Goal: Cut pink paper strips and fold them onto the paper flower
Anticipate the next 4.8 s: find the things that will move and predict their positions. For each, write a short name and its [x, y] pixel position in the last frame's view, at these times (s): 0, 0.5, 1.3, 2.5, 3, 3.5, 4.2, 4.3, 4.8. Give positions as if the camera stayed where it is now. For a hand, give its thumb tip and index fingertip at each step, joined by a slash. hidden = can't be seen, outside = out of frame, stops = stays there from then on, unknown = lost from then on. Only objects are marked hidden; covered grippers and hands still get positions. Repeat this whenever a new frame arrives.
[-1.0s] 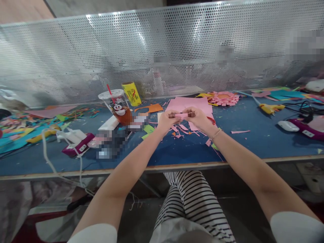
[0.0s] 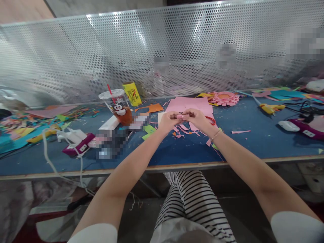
left hand: [184, 120]/[182, 116] [185, 117]/[183, 118] [179, 113]/[177, 115] [183, 116]/[182, 117] [181, 117]/[181, 115] [184, 119]/[182, 116] [182, 120]/[183, 117] [182, 119]/[183, 117] [178, 119]/[179, 114]

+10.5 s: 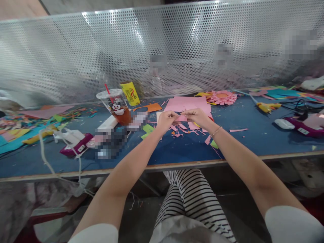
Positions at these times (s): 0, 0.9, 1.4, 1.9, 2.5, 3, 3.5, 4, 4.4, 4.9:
right hand: [185, 116]/[180, 115] [180, 119]/[179, 116] [183, 114]/[183, 116] [183, 116]/[186, 116] [186, 115]/[186, 111] [184, 117]/[183, 115] stops

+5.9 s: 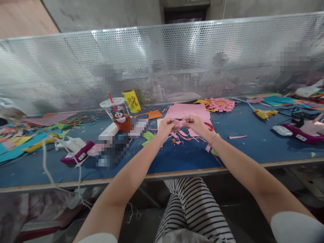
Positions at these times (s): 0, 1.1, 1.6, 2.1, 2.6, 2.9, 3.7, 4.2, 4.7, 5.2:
left hand: [180, 121]/[177, 122] [180, 124]/[178, 119] [179, 123]/[176, 115] [180, 124]/[178, 115] [180, 125]/[180, 117] [182, 125]/[180, 118] [183, 127]/[182, 121] [183, 125]/[181, 121] [182, 124]/[181, 121] [184, 128]/[181, 122]

